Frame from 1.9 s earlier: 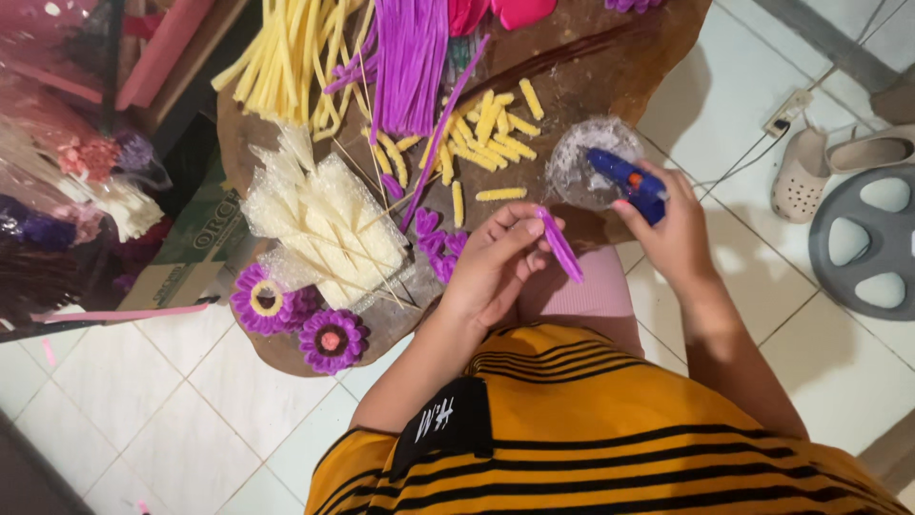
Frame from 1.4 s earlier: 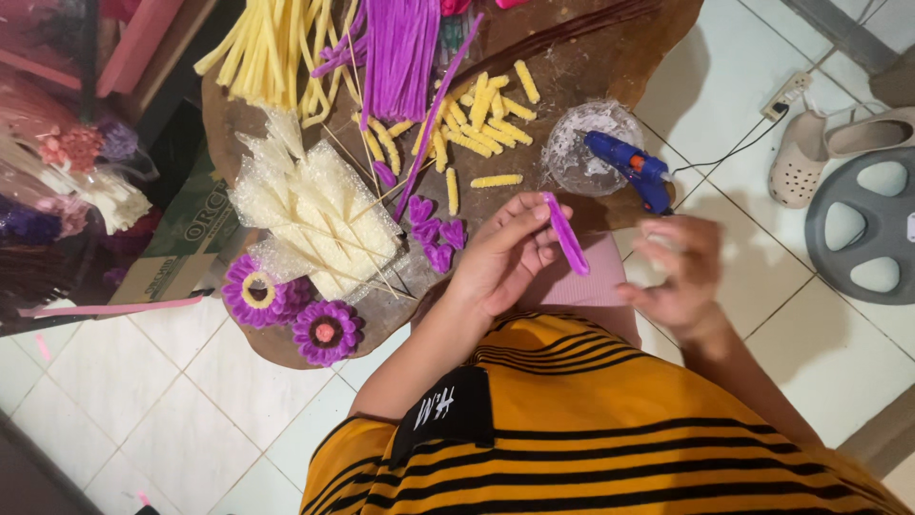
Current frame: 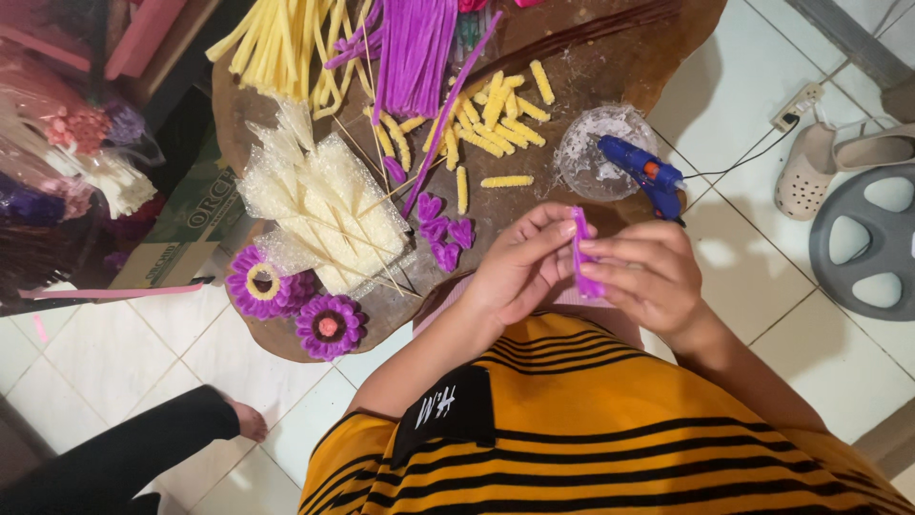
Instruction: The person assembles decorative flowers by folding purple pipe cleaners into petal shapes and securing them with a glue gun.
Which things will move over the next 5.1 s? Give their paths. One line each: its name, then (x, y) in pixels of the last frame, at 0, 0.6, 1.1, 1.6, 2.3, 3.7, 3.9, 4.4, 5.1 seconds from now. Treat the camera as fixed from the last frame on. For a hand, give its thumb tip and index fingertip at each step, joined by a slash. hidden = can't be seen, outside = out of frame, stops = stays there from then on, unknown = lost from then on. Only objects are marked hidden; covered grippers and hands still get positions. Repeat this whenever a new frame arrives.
folded purple pipe cleaner: (583, 255) (593, 256) (596, 255) (595, 255) (598, 241) (576, 241) (574, 240) (575, 264) (564, 297)
left hand: (571, 225)/(577, 212) (583, 245)/(579, 227) (591, 250)/(586, 235) (594, 252)/(590, 239) (592, 242)/(585, 231) (573, 241)/(568, 238) (567, 244)/(564, 241) (577, 258)/(558, 254) (585, 270)/(591, 277)
right hand: (596, 294)/(582, 269) (605, 255)/(617, 248) (597, 256)/(613, 253) (599, 257)/(617, 250) (603, 237)/(611, 234) (585, 235)/(582, 233) (576, 241)/(579, 237) (573, 253)/(585, 252) (592, 270)/(587, 260)

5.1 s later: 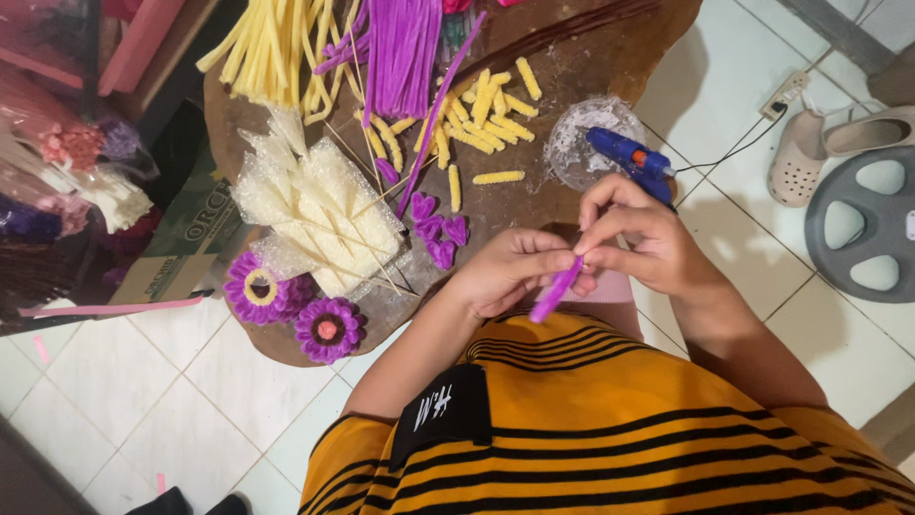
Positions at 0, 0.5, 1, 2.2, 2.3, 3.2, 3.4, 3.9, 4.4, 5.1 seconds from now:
folded purple pipe cleaner: (558, 288) (561, 265) (570, 282) (565, 257) (565, 259) (582, 256) (585, 258) (588, 270) (567, 255) (566, 251)
left hand: (577, 260)/(584, 266) (571, 235)/(571, 229) (576, 249)/(572, 243) (543, 223)/(555, 223) (546, 223)/(557, 223) (578, 243)/(579, 236) (584, 245)/(583, 239) (592, 267)/(584, 260) (561, 250)/(558, 243) (553, 239)/(557, 234)
right hand: (584, 260)/(578, 250) (578, 242)/(575, 231) (573, 243)/(574, 241) (562, 294)/(557, 270) (563, 297)/(565, 265) (587, 253)/(598, 245) (590, 256)/(605, 247) (597, 256)/(618, 252) (586, 244)/(590, 236) (628, 195)/(660, 175)

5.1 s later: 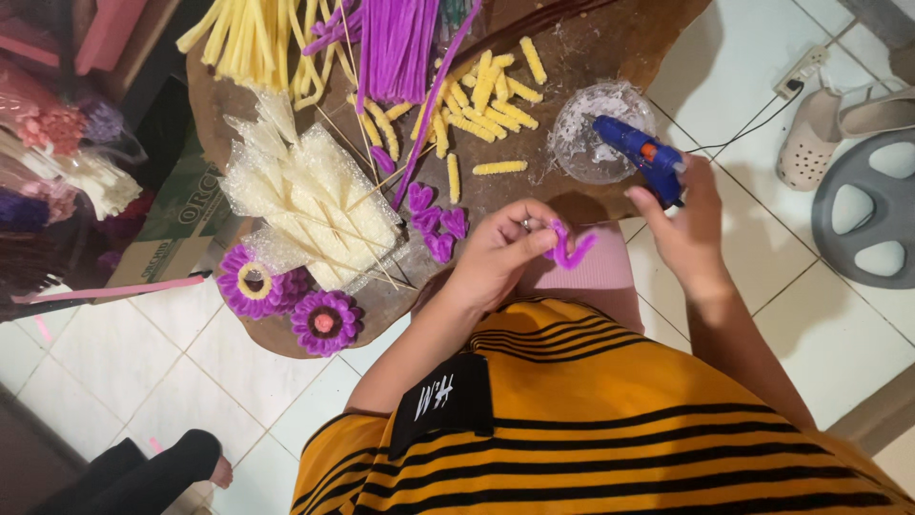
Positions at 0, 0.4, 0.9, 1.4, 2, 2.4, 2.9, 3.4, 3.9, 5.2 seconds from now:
blue glue gun: (643, 152) (686, 140) (714, 215) (721, 224) (728, 226) (730, 230) (745, 228) (644, 155) stops
folded purple pipe cleaner: (568, 250) (566, 242) (588, 262) (594, 265) (597, 272) (598, 276) (592, 271) (378, 151) (511, 216) (568, 251)
left hand: (554, 238)/(558, 232) (551, 235)/(555, 225) (573, 250)/(579, 237) (579, 251)/(582, 242) (584, 258)/(586, 247) (584, 262)/(588, 250) (576, 258)/(580, 249) (371, 166)/(365, 166) (492, 214)/(490, 205) (566, 254)/(559, 244)
right hand: (633, 186)/(668, 165) (674, 156)/(672, 146) (721, 243)/(680, 199) (725, 251)/(692, 206) (728, 251)/(689, 219) (729, 254)/(696, 219) (740, 254)/(706, 226) (630, 167)/(653, 153) (707, 204)/(750, 148) (571, 250)/(576, 244)

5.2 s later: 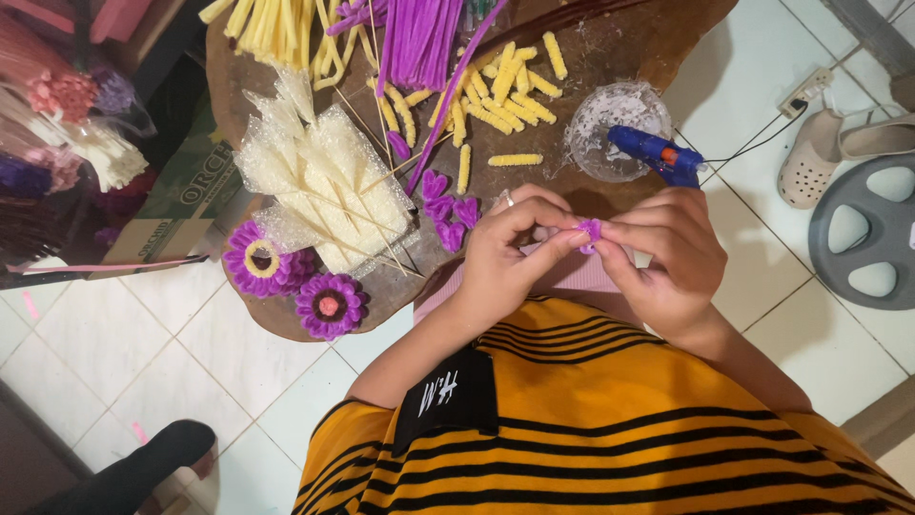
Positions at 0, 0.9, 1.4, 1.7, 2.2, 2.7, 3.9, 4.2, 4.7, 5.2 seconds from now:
folded purple pipe cleaner: (589, 235) (587, 234) (576, 237) (572, 245) (582, 227) (565, 208) (569, 331) (580, 339) (598, 333) (604, 358)
left hand: (587, 237)/(580, 227) (587, 241)/(579, 230) (577, 244)/(564, 223) (575, 248)/(568, 239) (534, 203)/(532, 173) (576, 229)/(574, 217) (571, 346)/(561, 350) (580, 356)/(568, 350) (591, 349)/(588, 350) (592, 365)/(584, 381)
right hand: (592, 234)/(597, 228) (589, 234)/(597, 225) (590, 234)/(592, 228) (585, 246)/(587, 219) (603, 229)/(603, 218) (587, 219)/(588, 211) (635, 311)/(623, 326) (578, 360)/(606, 310) (590, 333)/(605, 313) (611, 342)/(604, 334)

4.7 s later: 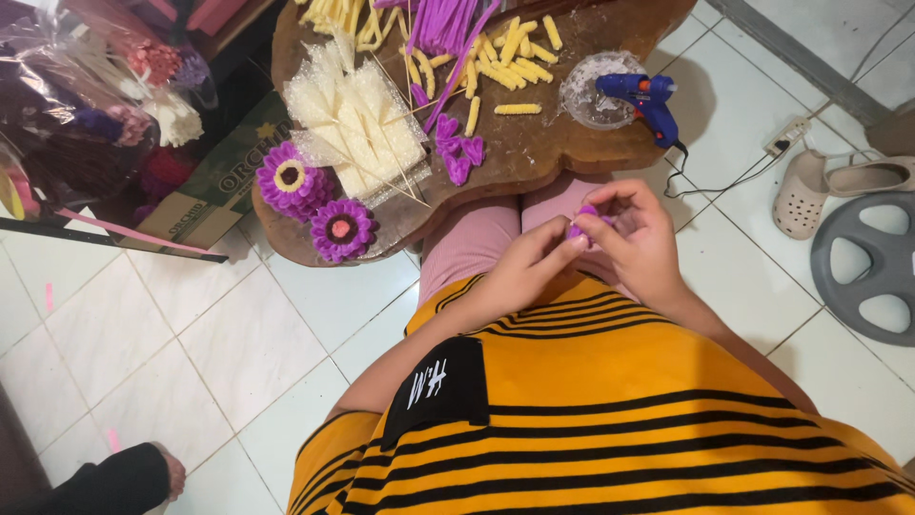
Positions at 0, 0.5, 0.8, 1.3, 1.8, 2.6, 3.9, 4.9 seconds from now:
folded purple pipe cleaner: (588, 223) (592, 235) (594, 248) (598, 251) (584, 239) (601, 235) (573, 214) (568, 218)
left hand: (581, 240)/(579, 253) (580, 241)/(574, 269) (578, 256)/(572, 286) (582, 255)/(577, 291) (571, 250)/(569, 287) (550, 231)/(590, 269) (565, 230)/(558, 229) (571, 232)/(579, 242)
right hand: (579, 217)/(593, 199) (597, 210)/(592, 214) (598, 238)/(587, 227) (596, 234)/(590, 227) (589, 256)/(599, 237) (589, 245)/(585, 217) (574, 228)/(583, 230) (572, 242)/(588, 218)

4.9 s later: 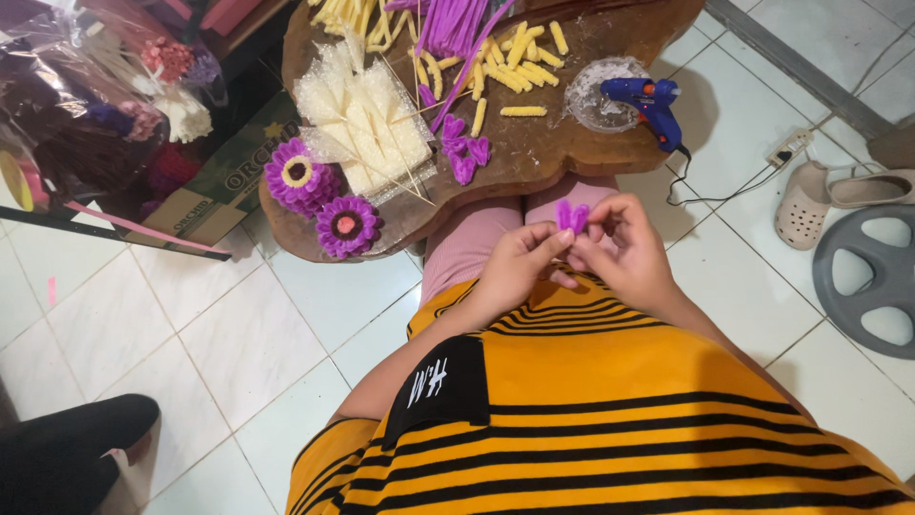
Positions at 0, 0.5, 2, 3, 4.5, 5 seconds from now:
folded purple pipe cleaner: (572, 217) (569, 219) (586, 232) (584, 234) (580, 247) (593, 246)
left hand: (575, 232)/(583, 242) (565, 237)/(574, 248) (580, 253)/(579, 266) (577, 260)/(573, 268) (578, 263)/(579, 277) (585, 261)/(572, 267)
right hand: (575, 242)/(592, 218) (570, 234)/(568, 222) (571, 227)/(592, 229) (563, 242)/(583, 232) (596, 242)/(586, 239) (597, 239)/(604, 224)

